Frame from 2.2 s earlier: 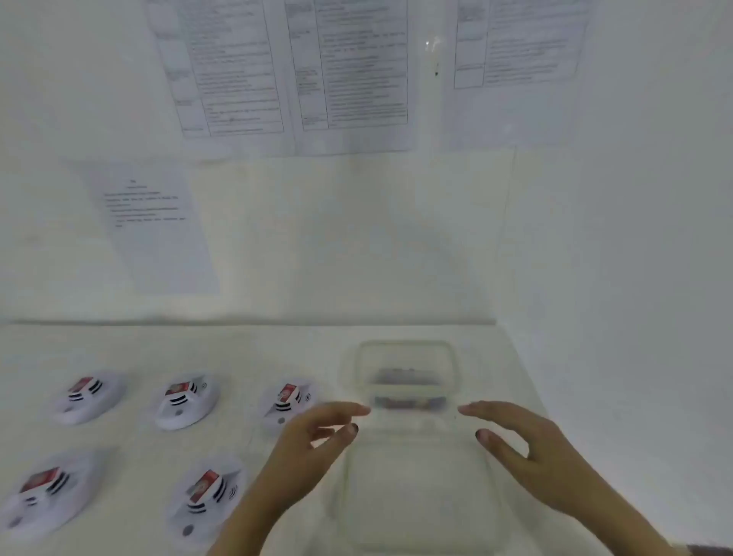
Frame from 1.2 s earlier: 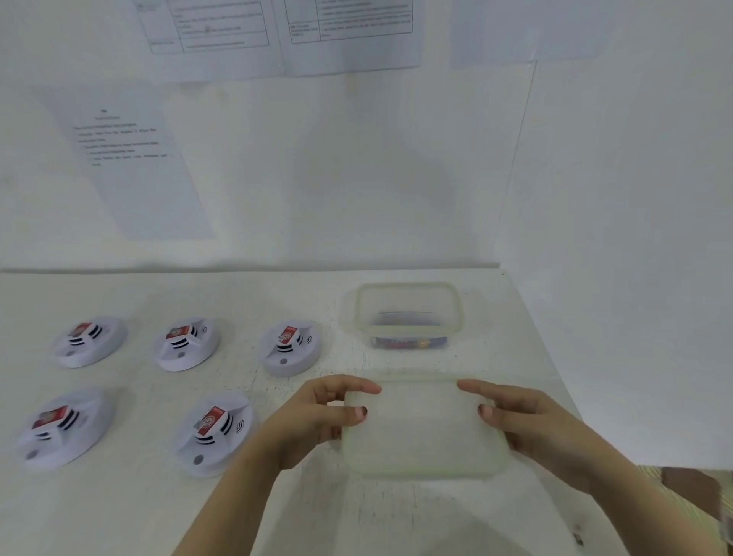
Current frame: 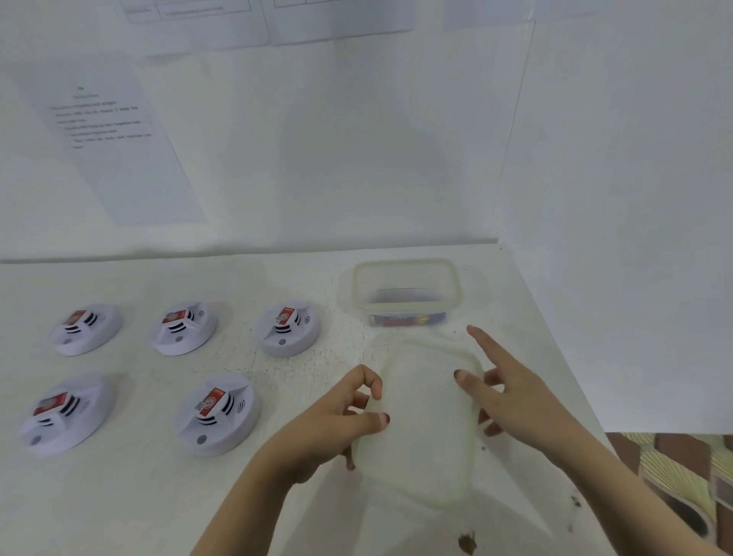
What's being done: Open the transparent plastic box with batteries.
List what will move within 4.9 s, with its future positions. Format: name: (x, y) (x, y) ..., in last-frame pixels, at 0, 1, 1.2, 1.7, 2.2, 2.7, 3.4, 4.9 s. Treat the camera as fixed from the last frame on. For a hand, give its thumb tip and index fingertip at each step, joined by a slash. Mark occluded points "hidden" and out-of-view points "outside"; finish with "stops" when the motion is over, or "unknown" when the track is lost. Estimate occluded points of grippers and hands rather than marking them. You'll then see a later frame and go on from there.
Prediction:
empty clear plastic box: (418, 431) (422, 417) (427, 426) (427, 417) (419, 404) stops
clear lid with green rim: (418, 420) (425, 403) (431, 414) (431, 401) (422, 293) (403, 195) (402, 246) (405, 238)
clear plastic box of batteries: (407, 299) (407, 299) (407, 299) (407, 299) (407, 299) (407, 299) (407, 299) (418, 317)
clear lid with green rim: (407, 284) (407, 284) (407, 284) (407, 284) (407, 284) (407, 284) (407, 284) (419, 303)
left hand: (387, 416)/(383, 399) (393, 420)/(394, 385) (391, 377)/(399, 340) (376, 399)/(379, 387) (316, 325)/(347, 274) (340, 196)/(345, 199) (358, 247)/(358, 239) (408, 309)/(407, 288)
right hand: (453, 367)/(461, 320) (448, 395)/(446, 382) (461, 412)/(436, 382) (478, 381)/(470, 346) (537, 317)/(487, 282) (460, 178)/(455, 194) (447, 239)/(447, 246) (456, 288)/(460, 262)

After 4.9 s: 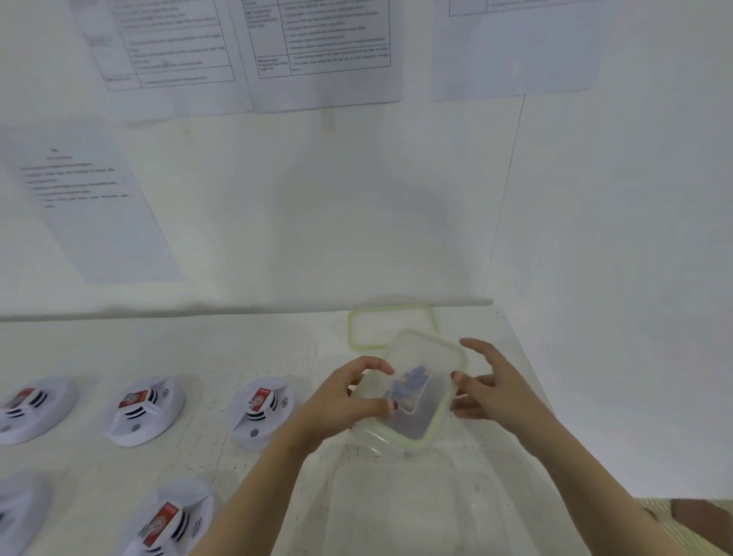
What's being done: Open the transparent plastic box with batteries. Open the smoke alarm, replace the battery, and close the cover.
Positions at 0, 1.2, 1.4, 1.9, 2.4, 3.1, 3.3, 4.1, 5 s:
clear lid with green rim: (410, 387) (406, 382) (405, 387) (415, 386) (407, 334) (397, 326) stops
white round smoke alarm: (167, 525) (167, 525) (167, 525) (167, 525) (167, 525) (167, 525) (167, 525) (167, 525) (159, 539)
left hand: (397, 402)/(396, 374) (383, 378)/(383, 355) (366, 357)/(377, 345) (339, 392)/(355, 355) (332, 338)/(335, 327) (339, 331)/(340, 316) (348, 330)/(344, 313) (322, 416)/(354, 397) outside/(188, 468)
right hand: (452, 373)/(455, 341) (446, 396)/(441, 346) (455, 385)/(429, 345) (501, 403)/(463, 353) (480, 345)/(470, 313) (445, 306)/(447, 311) (455, 319)/(452, 318) (476, 387)/(452, 383) (179, 544)/(186, 484)

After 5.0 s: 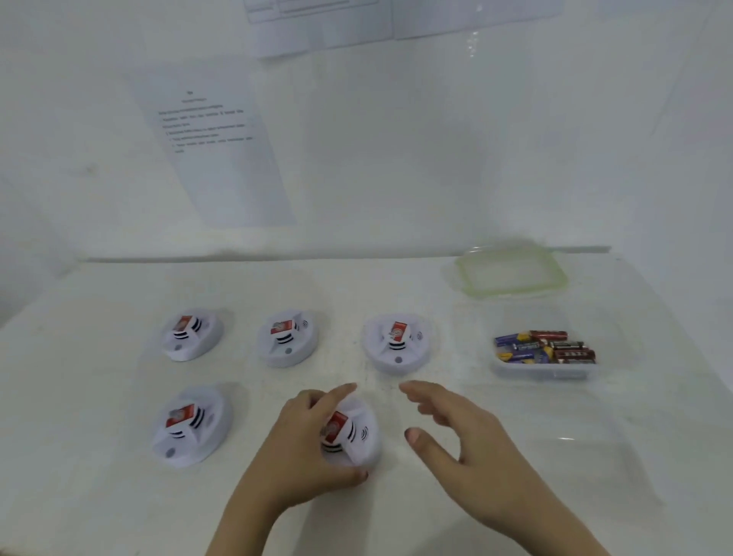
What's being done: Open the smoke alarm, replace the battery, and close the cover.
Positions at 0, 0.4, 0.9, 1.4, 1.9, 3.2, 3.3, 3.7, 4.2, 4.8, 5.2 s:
white round smoke alarm: (346, 436) (329, 395) (333, 393) (337, 398) (339, 423) (340, 438) (340, 438) (342, 435) stops
white smoke alarm back cover: hidden (320, 386) (315, 381) (320, 389) (321, 417) (326, 438) (329, 438) (412, 421) (421, 439) stops
left hand: (368, 471)/(360, 381) (313, 403)/(319, 347) (313, 442)/(324, 348) (317, 443)/(325, 355) (333, 479)/(331, 375) (338, 496)/(334, 392) (339, 497)/(333, 389) (338, 509)/(331, 388) (340, 506)/(337, 395) (341, 499)/(335, 406) (342, 501)/(338, 402)
right hand: (406, 432)/(395, 388) (308, 459)/(351, 346) (316, 441)/(331, 347) (319, 427)/(324, 362) (317, 452)/(314, 387) (336, 470)/(320, 401) (336, 466)/(322, 402) (400, 442)/(423, 397) (354, 452)/(351, 409) (350, 454)/(348, 427) (352, 448)/(355, 428)

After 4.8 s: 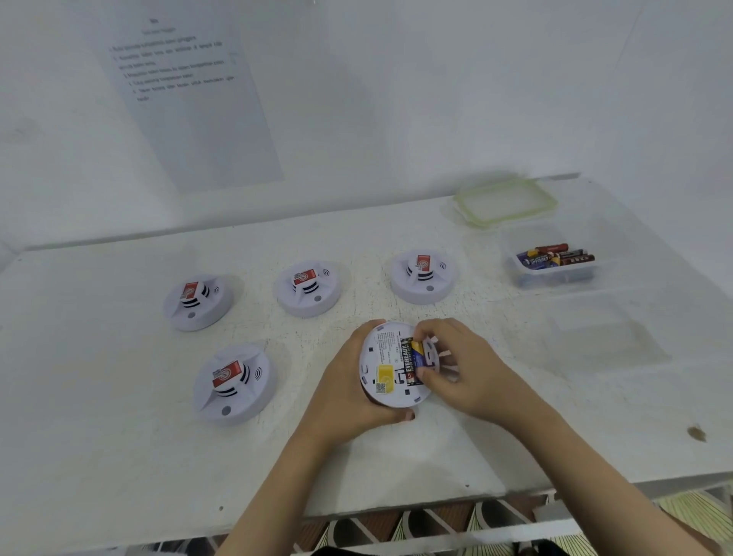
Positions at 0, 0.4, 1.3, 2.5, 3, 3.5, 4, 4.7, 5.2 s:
white round smoke alarm: (399, 363) (399, 362) (525, 308) (603, 298) (564, 262) (537, 241) (525, 236) (561, 232) (579, 232)
blue and yellow AA battery: (419, 355) (423, 350) (601, 342) (588, 365) stops
black Eveready AA battery: (408, 361) (409, 359) (522, 310) (589, 305) (616, 320) (606, 361) stops
blue and yellow AA battery: hidden hidden hidden hidden hidden hidden (565, 250) (591, 216) (597, 226)
left hand: (416, 410)/(401, 325) (417, 412)/(397, 325) (552, 369)/(519, 265) (634, 341)/(596, 253) (599, 303)/(550, 232) (572, 272)/(519, 211) (556, 265)/(507, 205) (592, 262)/(538, 195) (613, 265)/(559, 192)
right hand: (417, 369)/(413, 344) (419, 363)/(422, 343) (607, 321)/(607, 313) (649, 322)/(604, 292) (678, 303)/(646, 311) (585, 238)/(564, 241) (560, 259)/(548, 261) (586, 206)/(584, 202) (590, 216)/(589, 210)

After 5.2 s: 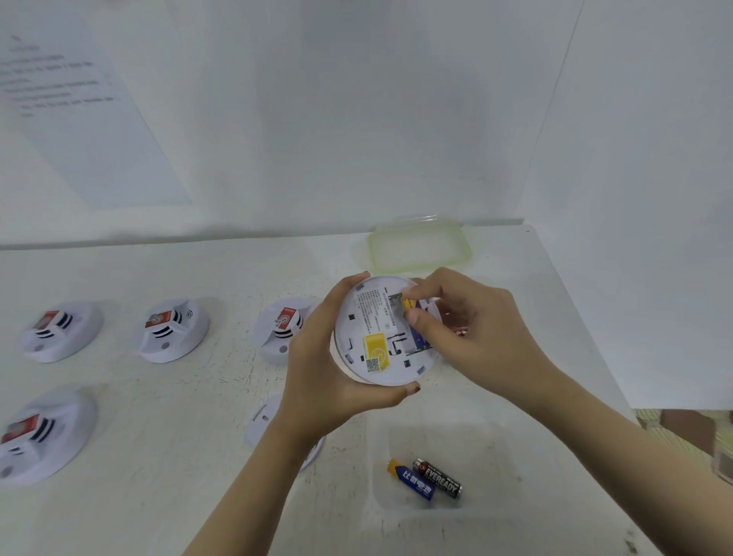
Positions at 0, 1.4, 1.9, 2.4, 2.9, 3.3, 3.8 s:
white round smoke alarm: (386, 330) (339, 329) (341, 334) (343, 346) (293, 383) (221, 422) (181, 446)
blue and yellow AA battery: (416, 323) (363, 318) (365, 324) (371, 326) (327, 360) (255, 403) (212, 429)
blue and yellow AA battery: hidden hidden (412, 332) (354, 338) (307, 380) (239, 415) (195, 436)
left hand: (418, 378)/(374, 276) (368, 371)/(324, 285) (370, 378)/(328, 292) (379, 393)/(331, 304) (324, 446)/(287, 326) (246, 486)/(213, 352) (196, 512)/(182, 385)
right hand: (412, 308)/(407, 302) (404, 339)/(394, 338) (405, 321)/(403, 314) (371, 359)/(362, 360) (323, 398)/(310, 379) (238, 441)/(249, 342) (204, 456)/(197, 387)

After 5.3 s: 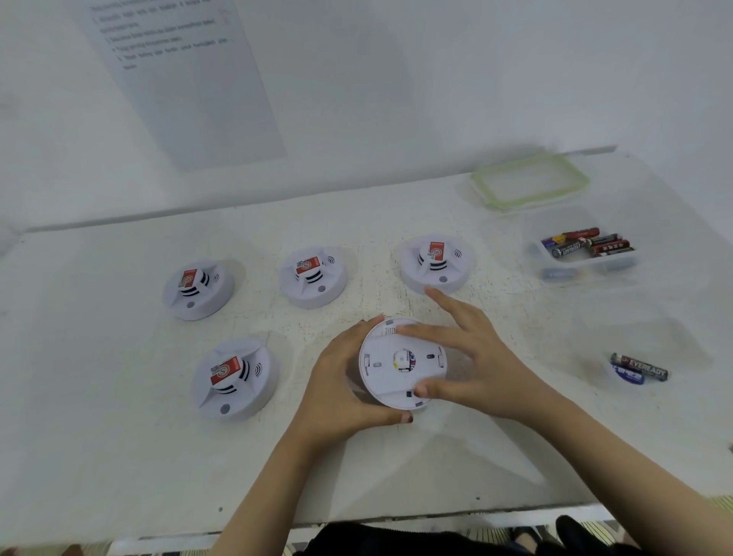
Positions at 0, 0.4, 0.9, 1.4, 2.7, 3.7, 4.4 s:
white round smoke alarm: (401, 365) (401, 365) (401, 364) (396, 363) (400, 339) (403, 347) (404, 346)
left hand: (415, 417)/(396, 323) (416, 419)/(397, 322) (409, 416)/(396, 326) (413, 413)/(398, 323) (427, 390)/(379, 298) (423, 390)/(381, 314) (425, 389)/(379, 310)
right hand: (414, 391)/(397, 321) (412, 397)/(398, 318) (403, 389)/(385, 328) (388, 381)/(399, 331) (421, 340)/(417, 290) (410, 382)/(409, 305) (409, 382)/(407, 307)

